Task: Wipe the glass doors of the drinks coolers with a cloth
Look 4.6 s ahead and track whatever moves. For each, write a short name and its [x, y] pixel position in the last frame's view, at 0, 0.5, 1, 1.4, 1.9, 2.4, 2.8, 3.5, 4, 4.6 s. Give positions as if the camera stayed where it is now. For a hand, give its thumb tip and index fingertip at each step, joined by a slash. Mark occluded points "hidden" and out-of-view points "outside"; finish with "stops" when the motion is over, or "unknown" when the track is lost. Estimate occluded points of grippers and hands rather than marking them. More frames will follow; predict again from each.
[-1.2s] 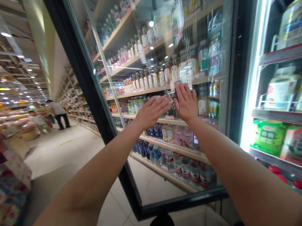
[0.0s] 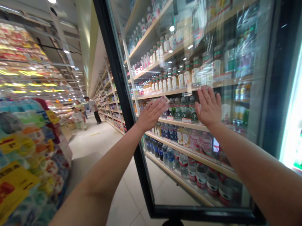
small crumpled whitish cloth: [163, 102] [152, 88] [145, 84] [161, 85] [185, 98] [181, 98] [194, 103] [234, 100] [214, 105] [213, 90]
left hand: [156, 110]/[167, 102] [154, 104]/[160, 94] [153, 101]/[159, 89] [166, 103]/[175, 92] [184, 113]/[191, 100] [181, 104]/[175, 84] [171, 100]/[167, 85] [172, 103]/[168, 85] stops
right hand: [196, 103]/[199, 89] [196, 103]/[198, 89] [196, 103]/[198, 89] [196, 102]/[197, 89] [197, 102]/[197, 89] [178, 115]/[177, 102] [198, 110]/[192, 105] [230, 107]/[235, 90] [208, 111]/[214, 96] [207, 100]/[213, 86]

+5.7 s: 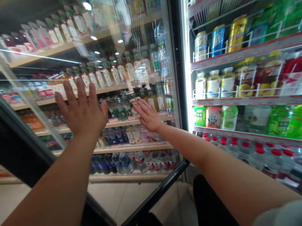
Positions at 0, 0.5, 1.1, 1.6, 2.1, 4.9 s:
small crumpled whitish cloth: [136, 105] [146, 108] [152, 95] [147, 95] [142, 95] [135, 101]
right hand: [141, 113]/[135, 103] [147, 113]/[142, 103] [150, 105]/[150, 94] [148, 108]/[145, 97] [147, 104]/[141, 93] [141, 109]/[133, 101]

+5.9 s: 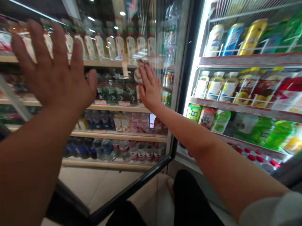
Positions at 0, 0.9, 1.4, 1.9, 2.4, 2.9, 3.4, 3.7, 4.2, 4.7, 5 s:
small crumpled whitish cloth: [141, 73] [145, 84] [143, 88] [144, 75] [155, 70] [166, 79] [169, 86] [172, 96] [159, 80] [145, 75] [150, 85]
left hand: [99, 74]/[80, 36] [101, 76]/[81, 41] [99, 74]/[83, 42] [102, 80]/[84, 36] [101, 74]/[83, 43] [138, 98]/[142, 82] [137, 98]/[142, 82] unknown
right hand: [144, 88]/[141, 72] [149, 90]/[147, 75] [145, 95]/[140, 79] [145, 85]/[141, 70] [154, 85]/[152, 70] [164, 90]/[165, 77] [167, 94]/[171, 82] [168, 101]/[173, 90] [157, 91]/[159, 76] [147, 86]/[145, 70] [149, 96]/[146, 82]

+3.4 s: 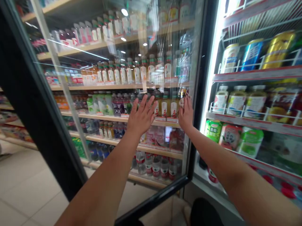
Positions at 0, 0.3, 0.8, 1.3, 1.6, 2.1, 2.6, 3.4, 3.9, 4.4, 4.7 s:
small crumpled whitish cloth: [183, 102] [186, 111] [173, 98] [161, 95] [165, 103] [145, 94] [143, 95] [156, 96] [178, 104] [171, 106] [156, 96]
right hand: [181, 110]/[185, 99] [183, 116]/[187, 105] [171, 107]/[173, 95] [162, 104]/[161, 91] [164, 112]/[161, 100] [147, 105]/[143, 92] [146, 107]/[142, 94] [157, 107]/[157, 93] [177, 109]/[179, 97] [169, 110]/[171, 97] [156, 105]/[155, 91]

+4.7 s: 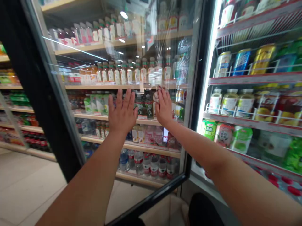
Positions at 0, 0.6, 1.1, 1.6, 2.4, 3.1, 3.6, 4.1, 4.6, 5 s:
small crumpled whitish cloth: [158, 96] [144, 80] [133, 97] [139, 106] [133, 106] [123, 104] [111, 128] [110, 128] [102, 110] [109, 112]
left hand: [137, 108]/[135, 91] [137, 108]/[135, 91] [136, 111]/[138, 97] [146, 120]/[149, 108] [142, 123]/[146, 108] [136, 124]/[139, 110] [116, 142]/[124, 128] [111, 141]/[120, 128] [110, 135]/[117, 120] [118, 137]/[122, 123]
right hand: [158, 105]/[158, 91] [146, 90]/[144, 76] [143, 101]/[141, 87] [157, 107]/[158, 96] [158, 107]/[159, 97] [157, 113]/[160, 103] stops

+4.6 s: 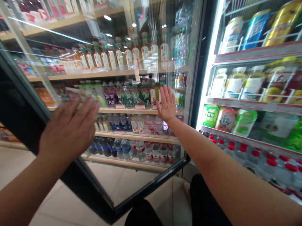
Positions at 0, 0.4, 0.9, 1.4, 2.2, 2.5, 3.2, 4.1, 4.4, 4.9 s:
small crumpled whitish cloth: [83, 99] [94, 101] [119, 124] [126, 124] [117, 112] [128, 126] [121, 125] [111, 119] [119, 122] [129, 124]
left hand: [100, 129]/[106, 111] [110, 131]/[113, 114] [112, 142]/[128, 130] [119, 138]/[133, 130] [117, 133]/[128, 121] [120, 138]/[132, 127] [110, 139]/[125, 126] [109, 135]/[121, 123] [114, 137]/[125, 125] [122, 138]/[134, 128]

